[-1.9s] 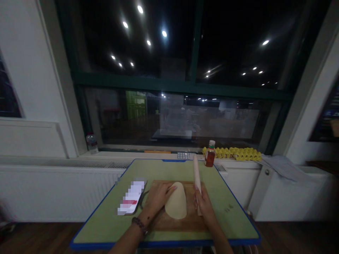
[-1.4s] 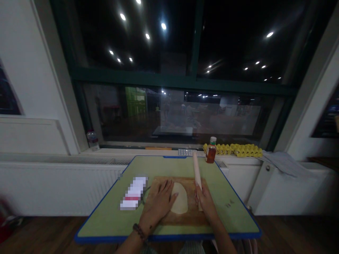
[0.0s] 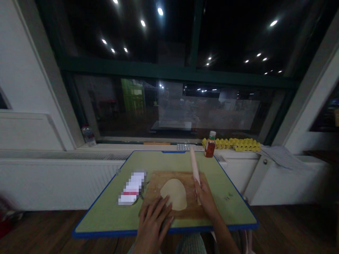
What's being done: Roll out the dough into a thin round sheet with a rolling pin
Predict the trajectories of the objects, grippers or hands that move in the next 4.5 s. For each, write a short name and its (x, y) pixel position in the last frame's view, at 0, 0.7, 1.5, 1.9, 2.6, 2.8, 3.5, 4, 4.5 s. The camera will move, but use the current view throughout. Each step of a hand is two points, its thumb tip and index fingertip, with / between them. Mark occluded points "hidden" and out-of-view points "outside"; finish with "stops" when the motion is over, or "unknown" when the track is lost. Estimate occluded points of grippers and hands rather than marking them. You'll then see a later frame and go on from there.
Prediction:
flat round dough sheet: (174, 194) (174, 194) (177, 187) stops
wooden rolling pin: (196, 175) (196, 175) (195, 174) (195, 174) (191, 174) (184, 182) (179, 182) stops
left hand: (170, 220)/(173, 206) (162, 199)/(167, 186) (189, 194)/(181, 180) (184, 201)/(179, 187) (184, 207)/(182, 191) (174, 193)/(169, 178) (170, 174)/(171, 169) (177, 173)/(177, 167) (174, 173)/(175, 168)
right hand: (195, 179)/(192, 181) (195, 179)/(192, 183) (194, 179)/(192, 184) (194, 179)/(191, 183) (191, 181)/(189, 181) (191, 189)/(187, 181) (186, 176)/(184, 173) (185, 176)/(182, 171) (185, 176)/(182, 171)

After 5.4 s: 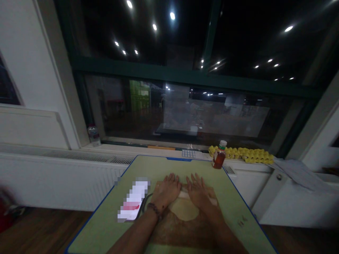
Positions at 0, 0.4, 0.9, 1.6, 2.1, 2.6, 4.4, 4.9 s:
wooden rolling pin: (184, 195) (183, 209) (186, 210) (183, 209) (184, 204) (186, 202) (199, 194) (196, 194)
left hand: (178, 185)/(178, 180) (177, 207)/(177, 193) (179, 219)/(182, 202) (179, 213)/(179, 201) (178, 212)/(177, 199) (180, 211)/(175, 194) unknown
right hand: (191, 188)/(187, 180) (187, 210)/(184, 195) (197, 204)/(196, 198) (194, 207)/(192, 198) (195, 201)/(194, 195) (196, 206)/(196, 198) (206, 201)/(208, 200) (206, 202)/(207, 200)

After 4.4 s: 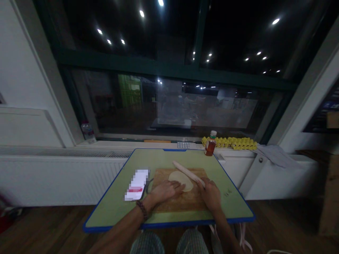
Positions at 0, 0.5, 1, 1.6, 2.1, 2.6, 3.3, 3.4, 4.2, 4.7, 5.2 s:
wooden rolling pin: (193, 176) (190, 176) (186, 182) (183, 182) (184, 184) (183, 188) (184, 190) (184, 191) (184, 191) (184, 188) (183, 186)
right hand: (199, 181)/(200, 180) (199, 182)/(199, 181) (191, 183)/(191, 180) (193, 177)/(190, 171) (191, 176)/(189, 173) (191, 180)/(186, 175) (190, 180)/(188, 172) (191, 181)/(189, 172) (191, 181)/(189, 172) (189, 179)/(187, 173) (189, 177)/(188, 170)

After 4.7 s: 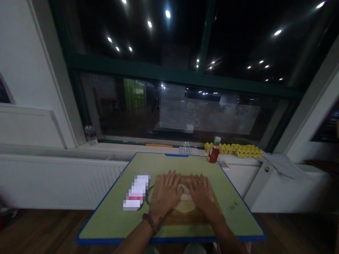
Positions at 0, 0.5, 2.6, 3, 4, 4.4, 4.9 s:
wooden rolling pin: (186, 197) (185, 195) (185, 189) (184, 186) (185, 189) (186, 193) (186, 201)
left hand: (181, 187)/(180, 174) (180, 185)/(181, 175) (180, 174)/(178, 167) (178, 169)/(176, 163) (180, 177)/(175, 171) (182, 183)/(178, 175) (179, 194)/(180, 184)
right hand: (192, 187)/(189, 180) (192, 185)/(190, 177) (187, 175)/(187, 173) (188, 167)/(188, 167) unknown

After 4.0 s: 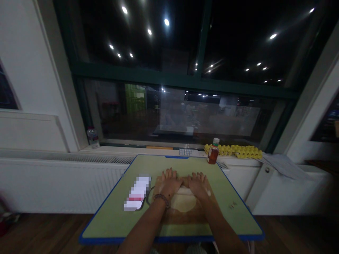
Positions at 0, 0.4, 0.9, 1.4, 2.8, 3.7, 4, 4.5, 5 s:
wooden rolling pin: (185, 191) (186, 195) (186, 202) (186, 206) (186, 201) (185, 197) (185, 194) (185, 192) (186, 195)
left hand: (180, 179)/(175, 173) (182, 184)/(178, 177) (179, 195)/(180, 185) (179, 200)/(181, 189) (182, 196)/(182, 184) (183, 190)/(184, 180) (181, 184)/(182, 175) (181, 182)/(180, 175) (183, 188)/(183, 180)

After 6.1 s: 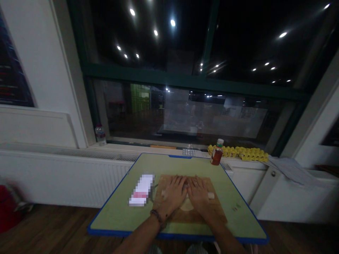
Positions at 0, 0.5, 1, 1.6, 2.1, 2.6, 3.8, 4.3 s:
flat round dough sheet: (187, 200) (187, 200) (185, 199) (186, 197) hidden hidden (186, 191) (185, 191)
wooden rolling pin: (188, 194) (188, 189) (188, 186) (198, 178) stops
left hand: (185, 187)/(186, 179) (180, 177)/(180, 165) (182, 207)/(189, 204) (185, 197)/(186, 186) unknown
right hand: (190, 188)/(187, 181) (188, 183)/(185, 177) (193, 187)/(193, 185) (201, 180)/(200, 180) stops

